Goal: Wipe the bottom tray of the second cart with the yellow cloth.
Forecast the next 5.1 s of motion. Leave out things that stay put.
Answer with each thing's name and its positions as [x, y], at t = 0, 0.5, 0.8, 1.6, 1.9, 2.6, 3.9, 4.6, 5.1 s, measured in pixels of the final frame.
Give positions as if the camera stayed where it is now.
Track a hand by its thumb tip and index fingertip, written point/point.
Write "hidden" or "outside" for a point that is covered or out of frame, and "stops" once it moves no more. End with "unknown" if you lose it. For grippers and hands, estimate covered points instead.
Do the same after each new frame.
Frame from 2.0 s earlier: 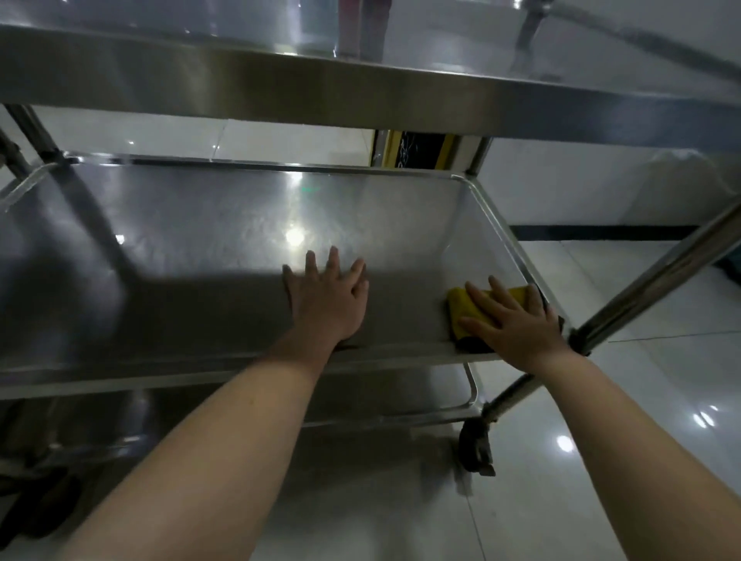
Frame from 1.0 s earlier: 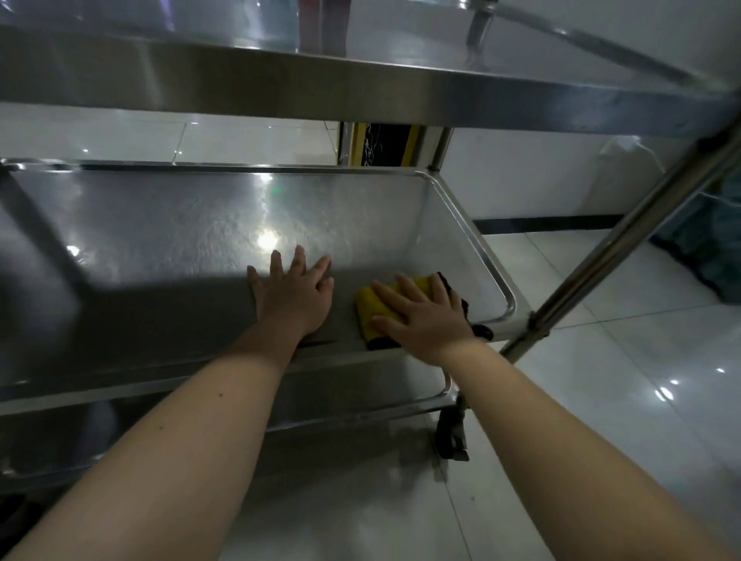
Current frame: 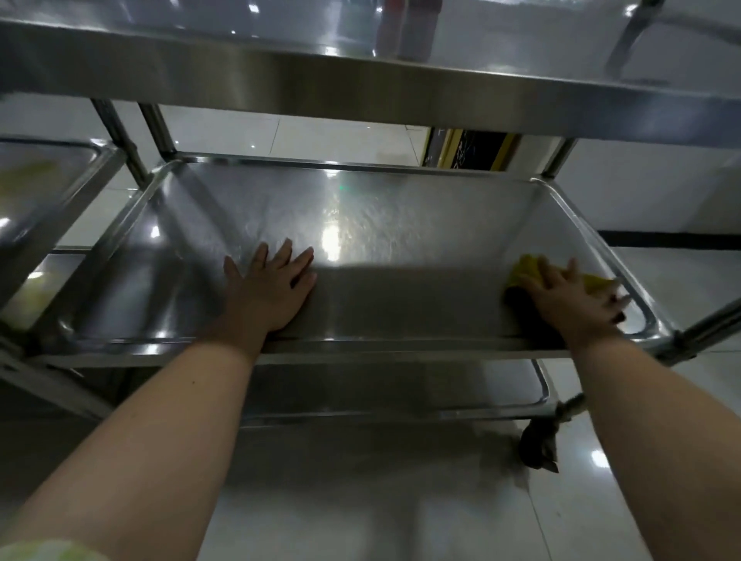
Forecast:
yellow cloth with black trim: [562, 291] [429, 263] [434, 292] [305, 336] [273, 338] [262, 286] [144, 296] [145, 264] [122, 317]
left hand: [312, 271]/[310, 245] [305, 270]/[299, 243] [314, 275]/[307, 248] [274, 264]/[280, 244] [329, 328]/[312, 294] [303, 277]/[297, 243] [191, 282]/[184, 248] [189, 255]/[181, 225] [175, 300]/[162, 267]
right hand: [520, 275]/[543, 257] [398, 262]/[407, 232] [395, 280]/[413, 254] [351, 276]/[348, 244] [342, 268]/[343, 243] [339, 272]/[341, 243] [273, 272]/[272, 242] [268, 272]/[268, 244] [268, 272]/[267, 246]

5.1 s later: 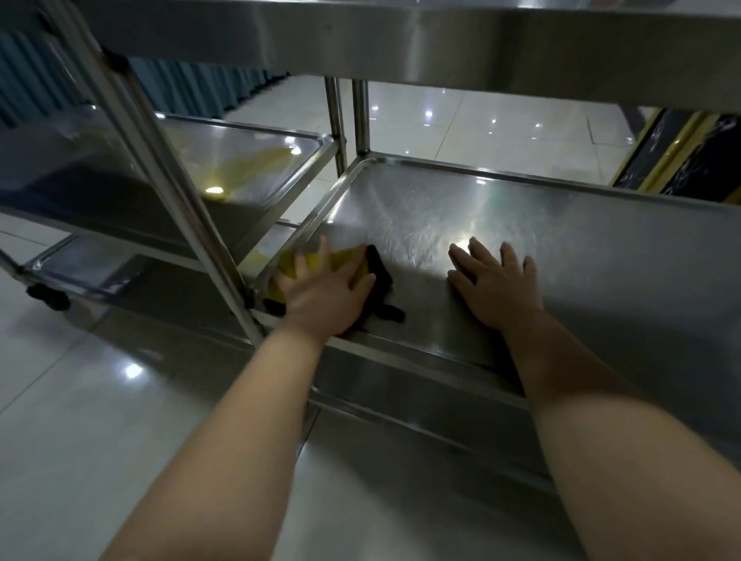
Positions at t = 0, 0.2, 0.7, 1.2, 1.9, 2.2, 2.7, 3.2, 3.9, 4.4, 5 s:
yellow cloth with black trim: [326, 281] [374, 319] [382, 316] [494, 337] [390, 301] [569, 362] [591, 377] outside [582, 468] [577, 464] [581, 420]
left hand: [371, 277]/[364, 245] [410, 326]/[412, 285] [423, 323]/[414, 281] [556, 346]/[530, 301] [446, 289]/[412, 260] [641, 376]/[621, 326] [563, 341]/[576, 315] outside/[563, 557] [528, 426]/[527, 397] stops
right hand: [453, 269]/[454, 244] [461, 275]/[461, 249] [589, 299]/[589, 262] [635, 329]/[636, 295] [635, 329]/[636, 296] [669, 322]/[660, 291] [640, 364]/[619, 355] outside [552, 461]/[557, 427] [548, 463]/[552, 428] [552, 416]/[558, 387]

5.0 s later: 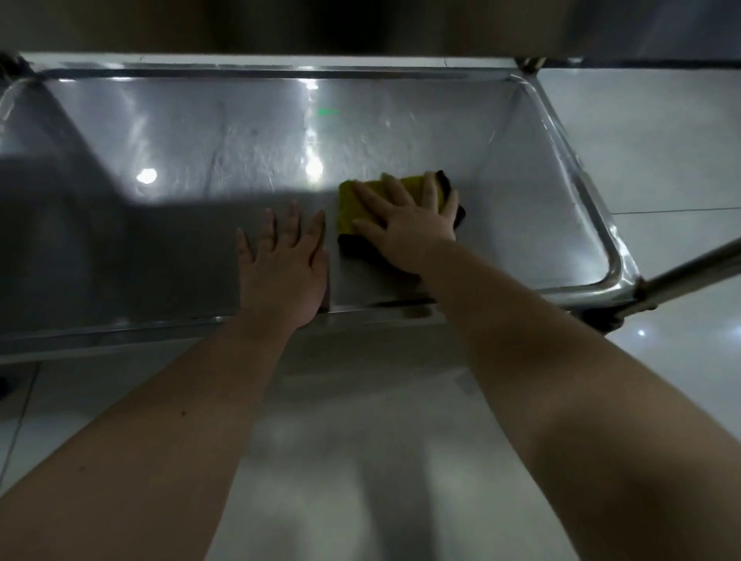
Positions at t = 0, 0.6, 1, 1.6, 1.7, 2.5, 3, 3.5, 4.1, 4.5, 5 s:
yellow cloth with black trim: [396, 212] [413, 233] [479, 261] [438, 288] [454, 287] [555, 183] [541, 272] [544, 281] [509, 268] [294, 242] [238, 229]
left hand: [320, 245]/[317, 204] [321, 246]/[317, 208] [345, 245]/[340, 208] [347, 254]/[341, 218] [345, 255]/[341, 218] [357, 256]/[349, 218] [371, 263]/[366, 226] [218, 296]/[212, 250] [207, 296]/[203, 251] [202, 297]/[201, 252] [207, 298]/[156, 251]
right hand: [357, 219]/[360, 178] [381, 247]/[383, 203] [435, 262]/[448, 220] [397, 302]/[399, 253] [420, 306]/[420, 256] [516, 176]/[529, 149] [496, 268]/[517, 229] [497, 272]/[526, 239] [460, 259]/[497, 229] [253, 255]/[263, 207] [198, 244]/[205, 198]

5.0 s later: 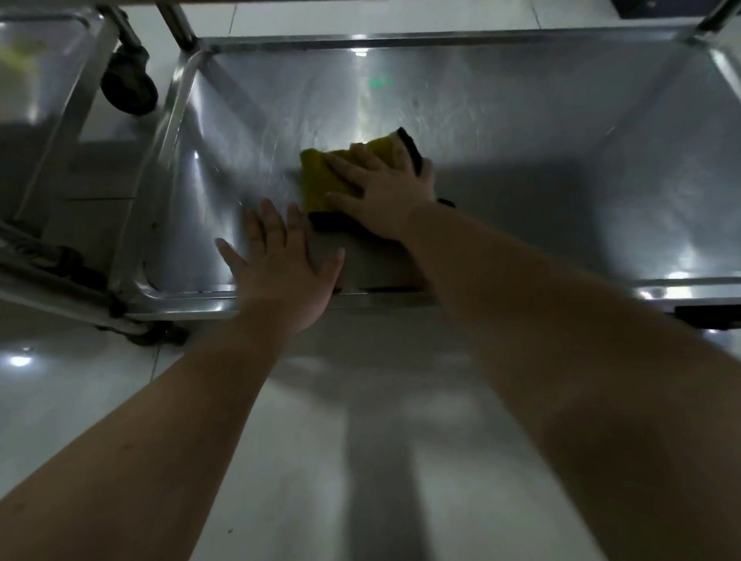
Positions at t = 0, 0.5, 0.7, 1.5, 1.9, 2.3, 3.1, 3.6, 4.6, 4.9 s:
yellow cloth with black trim: [361, 182] [380, 193] [516, 215] [349, 269] [316, 200] [288, 271] [290, 242] [247, 245] [209, 221] [208, 203]
left hand: [336, 245]/[288, 200] [337, 243]/[290, 199] [335, 246]/[288, 203] [392, 274]/[393, 231] [359, 196]/[349, 155] [333, 277]/[329, 236] [342, 235]/[336, 191] [300, 239]/[279, 206] [258, 208]/[237, 163] [255, 201]/[238, 154]
right hand: [328, 194]/[331, 151] [340, 210]/[344, 163] [479, 225]/[488, 182] [430, 201]/[435, 171] [395, 214]/[408, 177] [397, 211]/[405, 175] [390, 209]/[400, 175] [389, 212]/[401, 178] [339, 204]/[344, 165] [339, 202]/[345, 164]

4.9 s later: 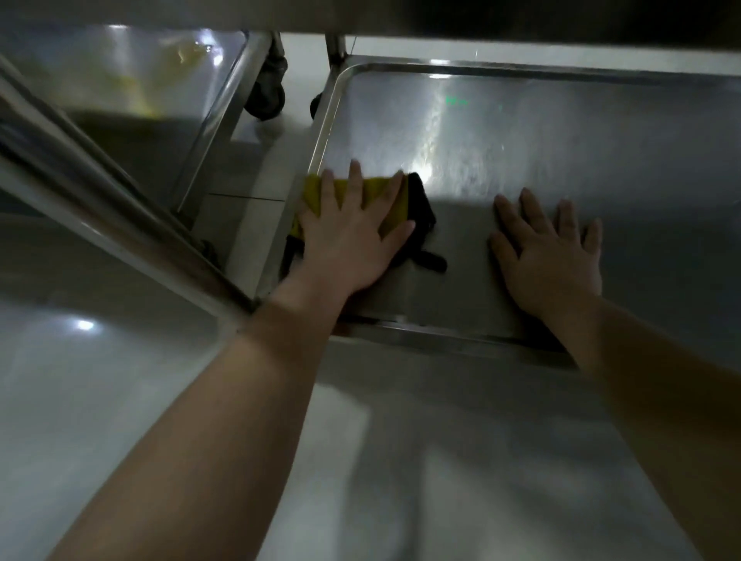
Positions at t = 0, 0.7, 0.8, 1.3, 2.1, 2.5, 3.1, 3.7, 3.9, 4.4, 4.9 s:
yellow cloth with black trim: [359, 217] [385, 289] [385, 295] [393, 286] [401, 259] [437, 275] [519, 209] [587, 290] [586, 293] outside [714, 219]
left hand: [410, 222]/[397, 172] [443, 310]/[429, 261] [448, 305]/[433, 256] [450, 307]/[436, 256] [454, 271]/[448, 214] [504, 280]/[480, 231] [581, 222]/[562, 171] [592, 261]/[586, 228] [522, 257]/[519, 216] [562, 284]/[556, 235] [557, 282]/[546, 233]
right hand: [495, 234]/[503, 194] [491, 229]/[501, 190] [490, 230]/[500, 191] [498, 224]/[501, 187] [521, 222]/[526, 178] [593, 256]/[598, 220] [604, 250]/[606, 212] [623, 243]/[618, 209] [558, 302]/[564, 247] outside [663, 206]/[702, 180]

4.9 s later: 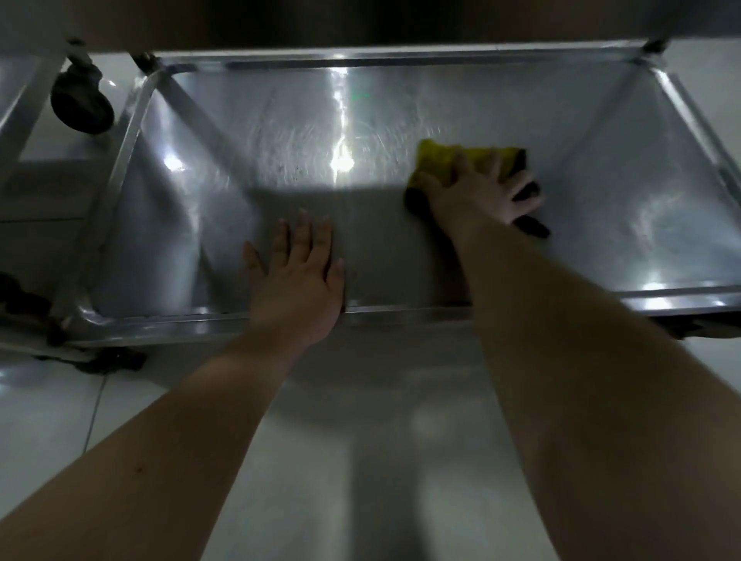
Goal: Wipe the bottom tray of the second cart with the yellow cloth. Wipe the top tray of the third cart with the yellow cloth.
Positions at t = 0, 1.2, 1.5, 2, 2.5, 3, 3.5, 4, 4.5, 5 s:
yellow cloth with black trim: [470, 182] [413, 292] [401, 337] hidden hidden hidden hidden hidden hidden hidden
left hand: [334, 258]/[323, 214] [386, 260]/[382, 247] [358, 304]/[359, 288] unknown
right hand: [425, 176]/[460, 149] [420, 259]/[419, 244] [425, 305]/[418, 282] unknown

